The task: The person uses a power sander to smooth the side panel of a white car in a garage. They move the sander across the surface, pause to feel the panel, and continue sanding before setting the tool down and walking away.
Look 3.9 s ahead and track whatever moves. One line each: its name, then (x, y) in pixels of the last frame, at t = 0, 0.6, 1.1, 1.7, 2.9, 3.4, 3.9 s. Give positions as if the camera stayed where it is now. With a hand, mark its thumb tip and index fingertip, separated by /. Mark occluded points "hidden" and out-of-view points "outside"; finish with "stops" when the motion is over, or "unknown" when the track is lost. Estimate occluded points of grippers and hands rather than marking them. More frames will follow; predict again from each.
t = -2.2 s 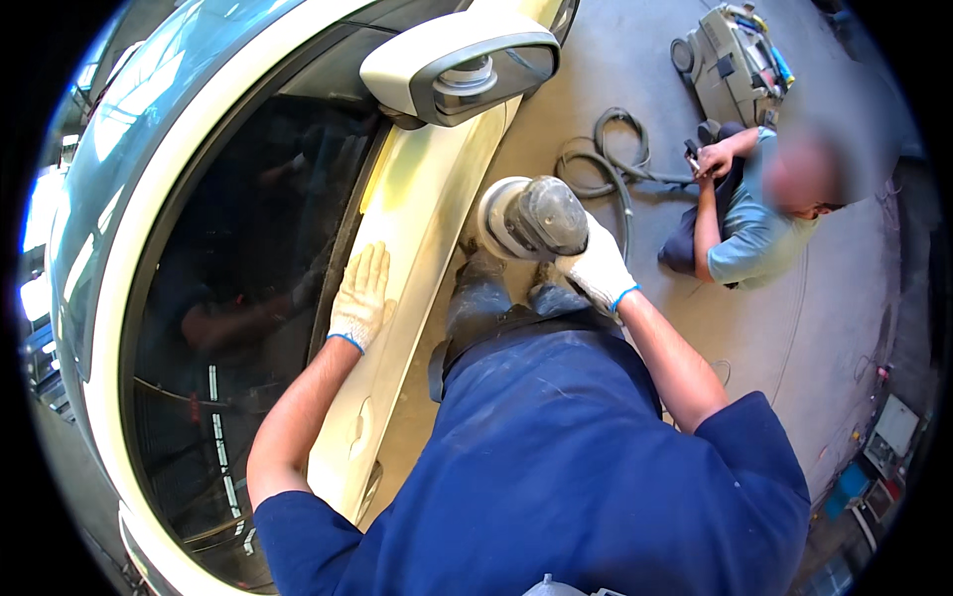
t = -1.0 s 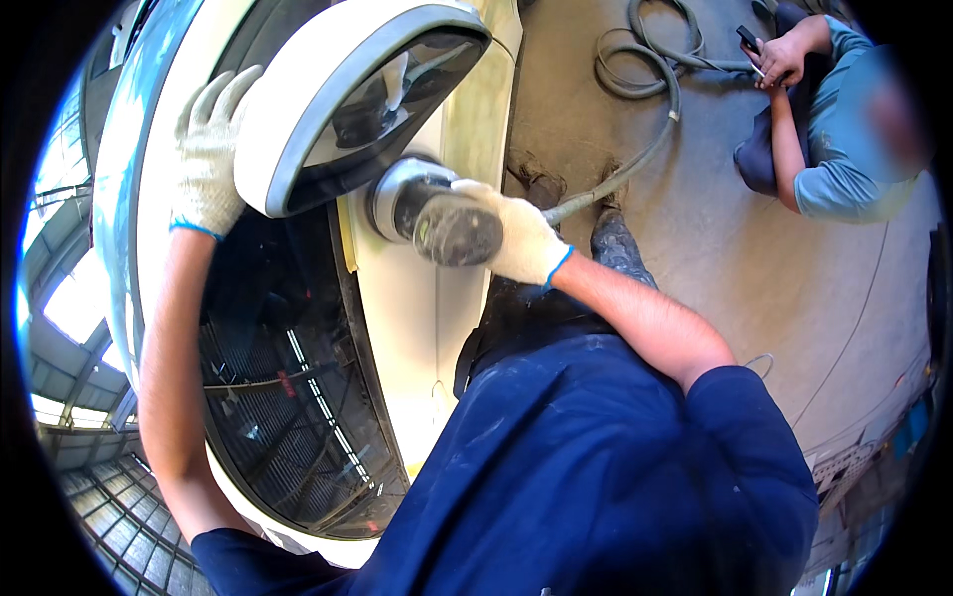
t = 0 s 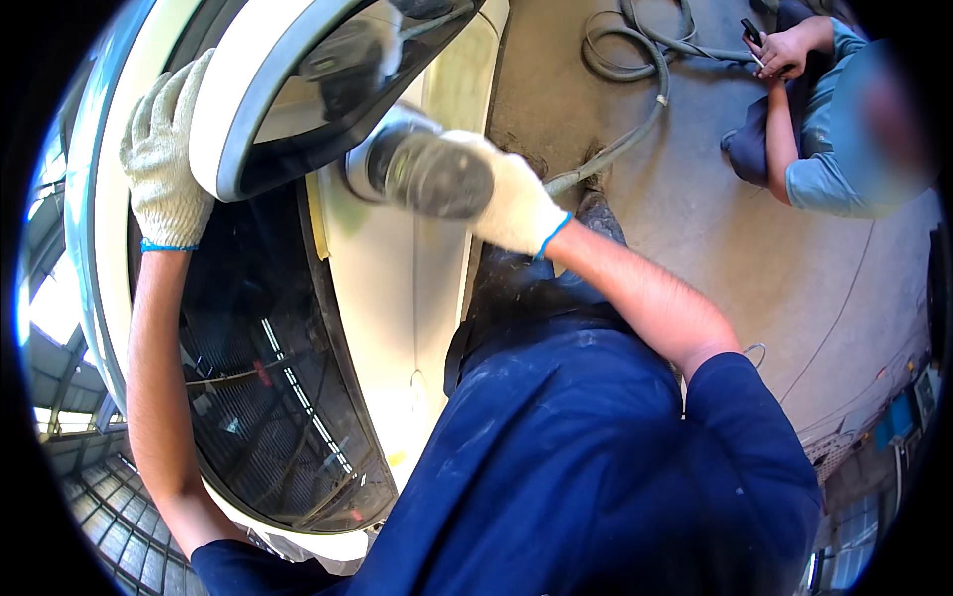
grey orbital power sander: (423, 168) (425, 173) (417, 221) (418, 171) (420, 247) (503, 255) (551, 220)
left hand: (206, 114)/(201, 59) (211, 112)/(196, 66) (202, 117)/(193, 64) (188, 124)/(172, 76) unknown
right hand: (443, 202)/(439, 148) (448, 194)/(443, 152) (447, 240)/(444, 190) (446, 192)/(437, 155) (440, 268)/(439, 224) (522, 288)/(525, 253) (558, 262)/(562, 238)

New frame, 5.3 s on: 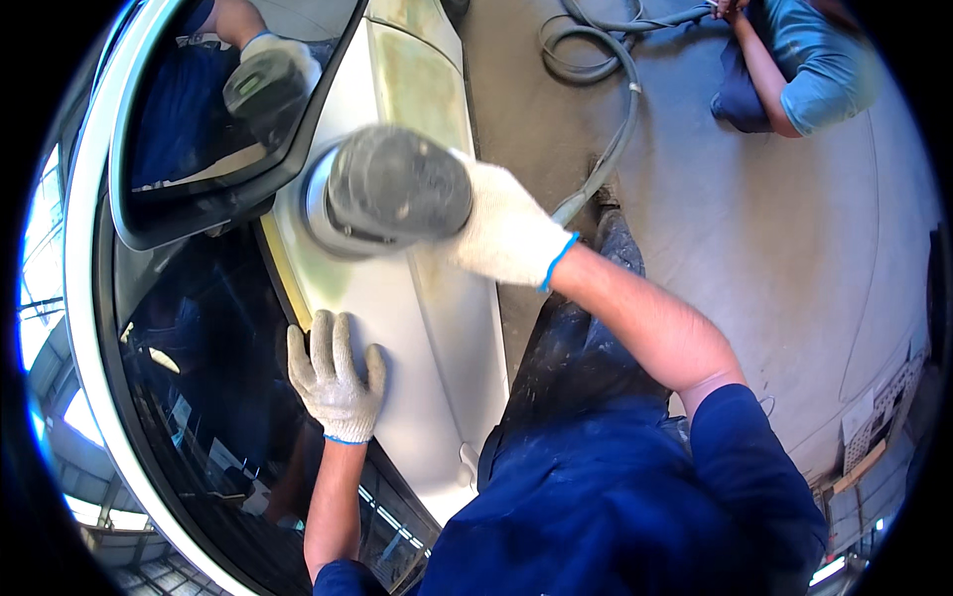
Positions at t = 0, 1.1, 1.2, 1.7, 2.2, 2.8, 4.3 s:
grey orbital power sander: (384, 191) (387, 180) (389, 238) (381, 214) (382, 259) (501, 313) (408, 274)
left hand: (364, 351)/(338, 315) (363, 355)/(340, 320) (363, 354)/(339, 320) (360, 356)/(335, 319) (355, 356)/(314, 328) (362, 200)/(305, 154) (390, 402)/(372, 376)
right hand: (424, 222)/(422, 182) (429, 216)/(416, 172) (434, 253)/(415, 204) (418, 229)/(408, 196) (429, 275)/(414, 232) (544, 333)/(523, 286) (433, 304)/(423, 244)

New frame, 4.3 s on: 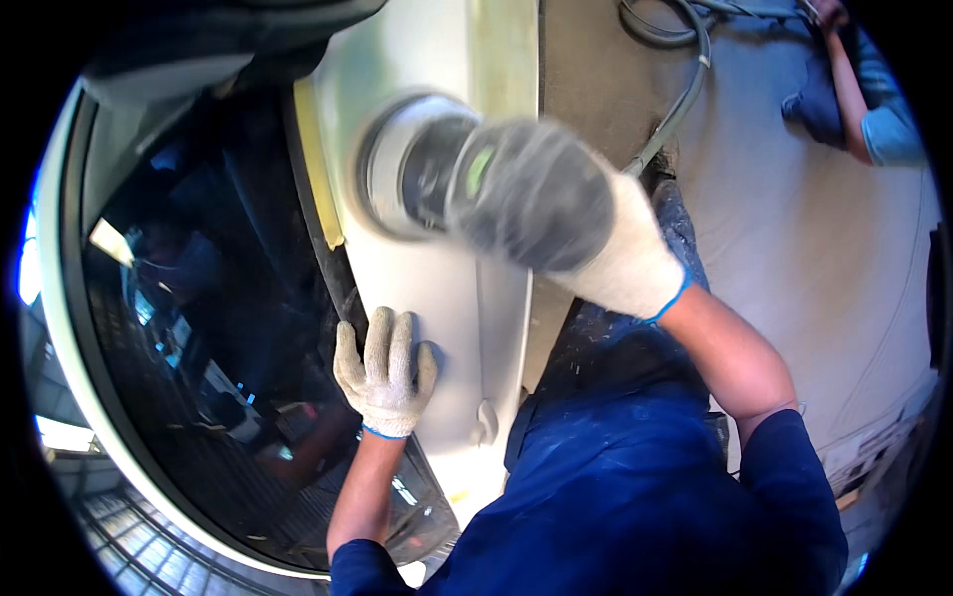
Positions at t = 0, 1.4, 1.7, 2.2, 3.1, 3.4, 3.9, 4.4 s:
grey orbital power sander: (491, 186) (473, 260) (495, 36) (601, 87) (642, 113) (616, 111) (499, 157) (487, 187)
left hand: (417, 347)/(403, 313) (423, 363)/(412, 340) (418, 356)/(412, 335) (446, 180)/(391, 96) (440, 149)/(390, 70) (457, 316)/(425, 248) (433, 347)/(425, 311) (432, 354)/(432, 321)
right hand: (518, 231)/(520, 151) (521, 277)/(510, 194) (514, 78)/(506, 43) (625, 139)/(621, 118) (664, 166)/(659, 143) (608, 158)/(602, 137) (535, 205)/(522, 144) (530, 206)/(528, 145)

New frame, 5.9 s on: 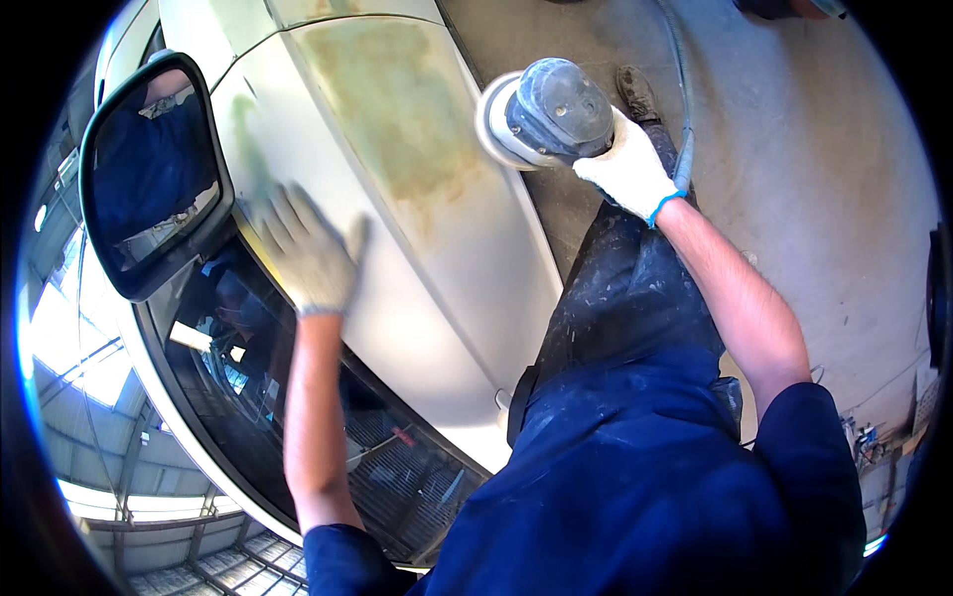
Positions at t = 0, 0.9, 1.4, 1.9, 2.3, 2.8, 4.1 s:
grey orbital power sander: (548, 116) (558, 121) (510, 124) (316, 171) (299, 177) (302, 175) (451, 109)
left hand: (362, 215)/(291, 181) (307, 165)/(242, 150) (392, 285)/(330, 255) (198, 254)/(150, 251) (198, 259)/(154, 262) (211, 264)/(156, 265) (239, 280)/(182, 286)
right hand: (580, 157)/(582, 113) (573, 166)/(582, 132) (538, 177)/(540, 144) (364, 200)/(351, 164) (340, 199)/(325, 162) (340, 200)/(324, 163) (492, 143)/(489, 123)

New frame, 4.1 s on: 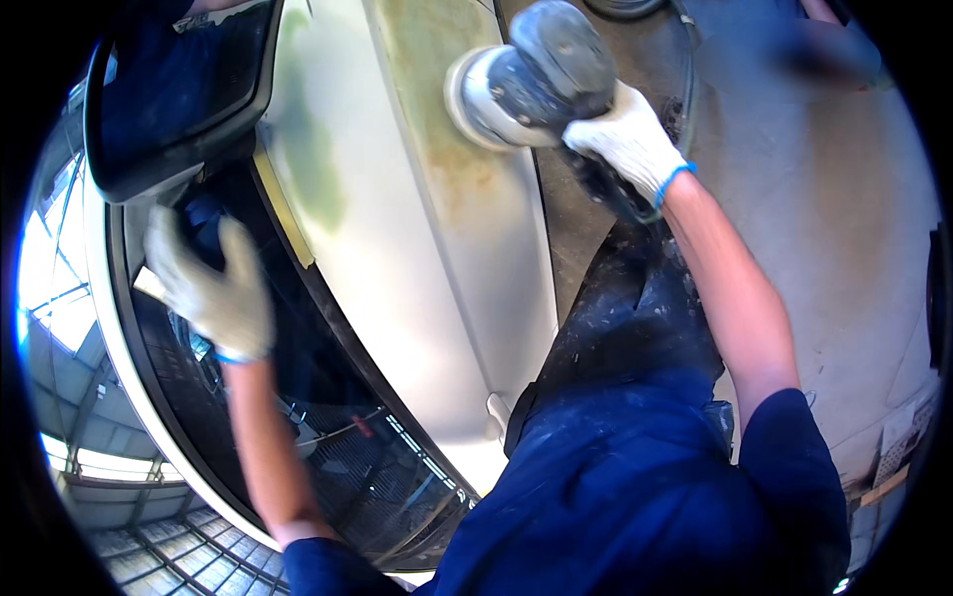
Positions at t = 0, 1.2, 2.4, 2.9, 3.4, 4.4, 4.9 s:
grey orbital power sander: (536, 85) (590, 129) (392, 145) (377, 153) (364, 102) (610, 49) (742, 166)
left hand: (245, 217)/(174, 208) (401, 247)/(337, 200) (404, 336)/(392, 300) (406, 342)/(398, 307) (405, 343)/(397, 313) (373, 115)/(312, 67) (368, 167)/(314, 106)
right hand: (572, 130)/(569, 110) (613, 169)/(615, 135) (438, 186)/(412, 125) (421, 189)/(400, 126) (401, 147)/(391, 96) (630, 82)/(629, 72) (742, 178)/(750, 180)

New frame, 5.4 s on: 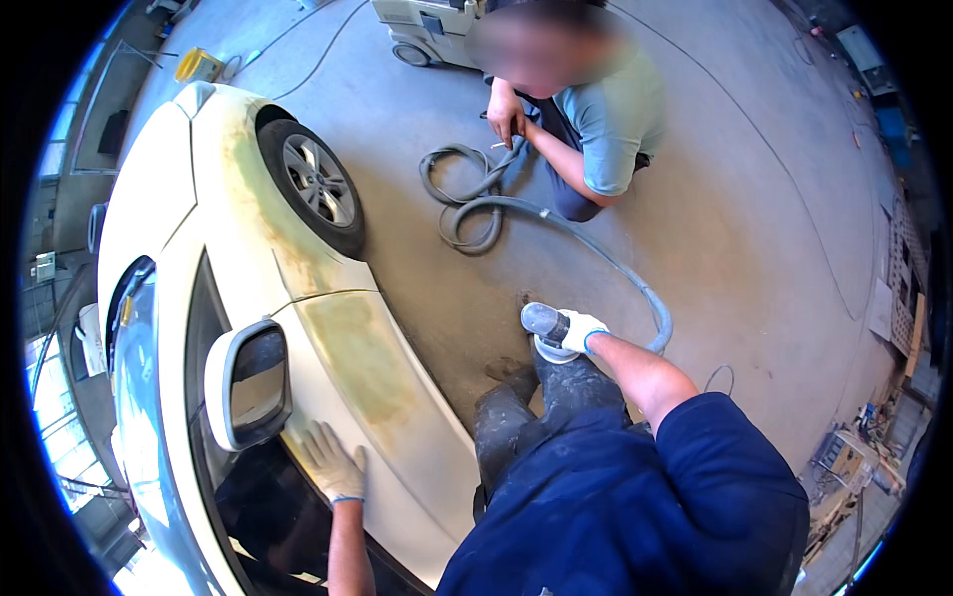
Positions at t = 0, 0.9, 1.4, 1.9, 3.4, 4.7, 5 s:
grey orbital power sander: (549, 328) (549, 321) (575, 309) (577, 305) (555, 324) (348, 455) (343, 451)
white car side mirror: (249, 384) (249, 384) (249, 384) (243, 400) (270, 465) (264, 460) (264, 460)
left hand: (361, 449)/(321, 424) (365, 461)/(346, 438) (365, 453)/(346, 431) (262, 361)/(241, 343) (340, 494)/(336, 476) (406, 469)/(408, 465) (407, 473)/(409, 469)
right hand: (549, 334)/(552, 321) (559, 335)/(558, 317) (596, 322)/(593, 308) (599, 321)/(598, 311) (569, 334)/(561, 310) (364, 479)/(371, 446) (368, 470)/(364, 431)

